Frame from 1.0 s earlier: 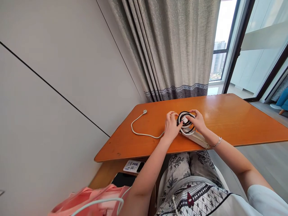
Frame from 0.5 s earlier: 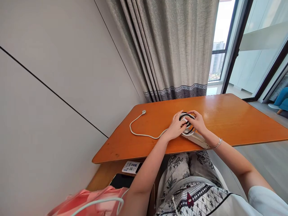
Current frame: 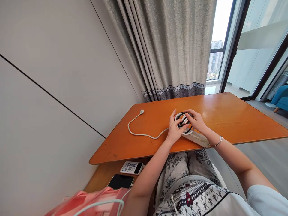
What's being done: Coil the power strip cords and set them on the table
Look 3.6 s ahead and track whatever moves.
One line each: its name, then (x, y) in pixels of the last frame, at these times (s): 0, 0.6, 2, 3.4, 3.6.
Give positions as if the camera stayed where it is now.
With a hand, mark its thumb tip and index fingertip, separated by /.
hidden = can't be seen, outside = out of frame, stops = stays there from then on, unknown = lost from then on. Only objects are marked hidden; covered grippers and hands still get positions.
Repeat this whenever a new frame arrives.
cream power strip with black cord: (197, 139) (194, 139) (193, 141) (183, 136) (183, 136)
white power strip with white cord: (199, 135) (197, 136) (193, 135) (187, 125) (189, 125)
left hand: (187, 124)/(184, 124) (182, 122)/(182, 121) (176, 117)/(184, 120) (175, 106)/(177, 102) (176, 108)/(178, 104)
right hand: (185, 114)/(182, 113) (183, 121)/(179, 114) (186, 119)/(185, 120) (183, 104)/(181, 105) (180, 104)/(178, 105)

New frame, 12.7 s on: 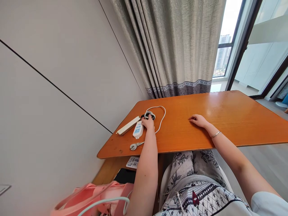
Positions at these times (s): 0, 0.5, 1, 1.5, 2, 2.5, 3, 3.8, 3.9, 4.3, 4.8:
cream power strip with black cord: (129, 125) (129, 125) (142, 120) (171, 111) (171, 111) (172, 111) (172, 111) (173, 110) (173, 110) (178, 108) (178, 109)
white power strip with white cord: (138, 130) (139, 130) (147, 128) (167, 122) (167, 122) (168, 121) (167, 121) (164, 120) (164, 120) (170, 112) (172, 111)
left hand: (149, 115)/(144, 117) (154, 114)/(152, 115) (163, 112)/(162, 113) (188, 121)/(188, 115) (189, 124)/(186, 120) (188, 123)/(185, 119) (181, 119)/(182, 116) (174, 113)/(172, 112) (174, 113)/(172, 111) (174, 113)/(176, 115) (184, 120)/(182, 118)
right hand: (191, 120)/(189, 120) (191, 120)/(189, 120) (189, 120)/(188, 119) (187, 117)/(185, 112) (185, 121)/(186, 114) (185, 121)/(186, 114) (186, 118)/(185, 114) (189, 113)/(191, 115) (190, 111)/(192, 114) (195, 107)/(194, 111) (201, 104)/(196, 109)

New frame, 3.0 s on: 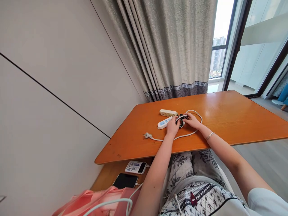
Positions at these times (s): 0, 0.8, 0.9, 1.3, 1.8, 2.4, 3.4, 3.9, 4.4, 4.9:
cream power strip with black cord: (168, 113) (169, 112) (170, 111) (174, 110) stops
white power strip with white cord: (164, 123) (161, 122) (161, 122) (167, 114) (168, 113) stops
left hand: (178, 120)/(179, 118) (171, 115)/(169, 113) (171, 115)/(169, 113) (171, 115)/(173, 116) (181, 121)/(180, 120) (180, 122)/(181, 119) (176, 118)/(174, 119) (179, 118)/(178, 120) (185, 126)/(182, 119) (186, 125)/(183, 120)
right hand: (183, 119)/(183, 116) (186, 114)/(188, 116) (187, 112)/(189, 115) (191, 107)/(191, 112) (196, 105)/(192, 110) (190, 112)/(191, 109) (197, 107)/(195, 106) (195, 108)/(197, 103) (196, 108)/(199, 105) (197, 112)/(196, 110)

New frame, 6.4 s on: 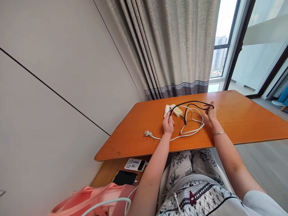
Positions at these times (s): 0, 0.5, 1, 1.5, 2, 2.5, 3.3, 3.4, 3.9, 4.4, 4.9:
cream power strip with black cord: (176, 111) (177, 110) (176, 111) (177, 111) (177, 110) (177, 111) (175, 108) (171, 107) (170, 112) (177, 124) (171, 119)
left hand: (171, 116)/(174, 113) (168, 114)/(171, 121) (169, 105)/(168, 110) (174, 108)/(176, 111) (173, 107)/(175, 109) (179, 114)/(183, 111) (172, 96)/(174, 95) (169, 92)/(171, 92) (173, 92)/(172, 96) (174, 95)/(175, 101) (155, 90)/(160, 91)
right hand: (213, 101)/(204, 106) (205, 102)/(204, 106) (201, 104)/(199, 107) (203, 105)/(206, 102) (209, 106)/(208, 101) (208, 109)/(208, 105) (204, 109)/(207, 105) (205, 108)/(207, 104) (198, 108)/(198, 107) (189, 112)/(187, 112) (190, 114)/(187, 114)

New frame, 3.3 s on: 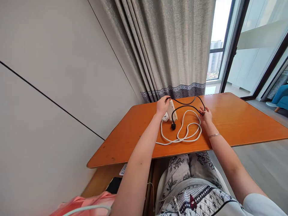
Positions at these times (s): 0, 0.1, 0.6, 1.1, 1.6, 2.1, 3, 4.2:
cream power strip with black cord: (171, 111) (168, 110) (167, 115) (173, 127) (168, 123) (170, 123) (177, 130) (176, 132)
left hand: (169, 99)/(171, 98) (166, 95)/(167, 95) (169, 96)/(169, 99) (170, 99)/(172, 105) (151, 94)/(156, 95) (165, 100)/(167, 99) (173, 102)/(173, 118) (158, 100)/(158, 111)
right hand: (201, 112)/(204, 107) (201, 111)/(204, 107) (194, 111)/(195, 109) (186, 115)/(183, 115) (187, 117)/(184, 117) (181, 131)/(180, 134) (183, 99)/(180, 96) (183, 111)/(181, 117)

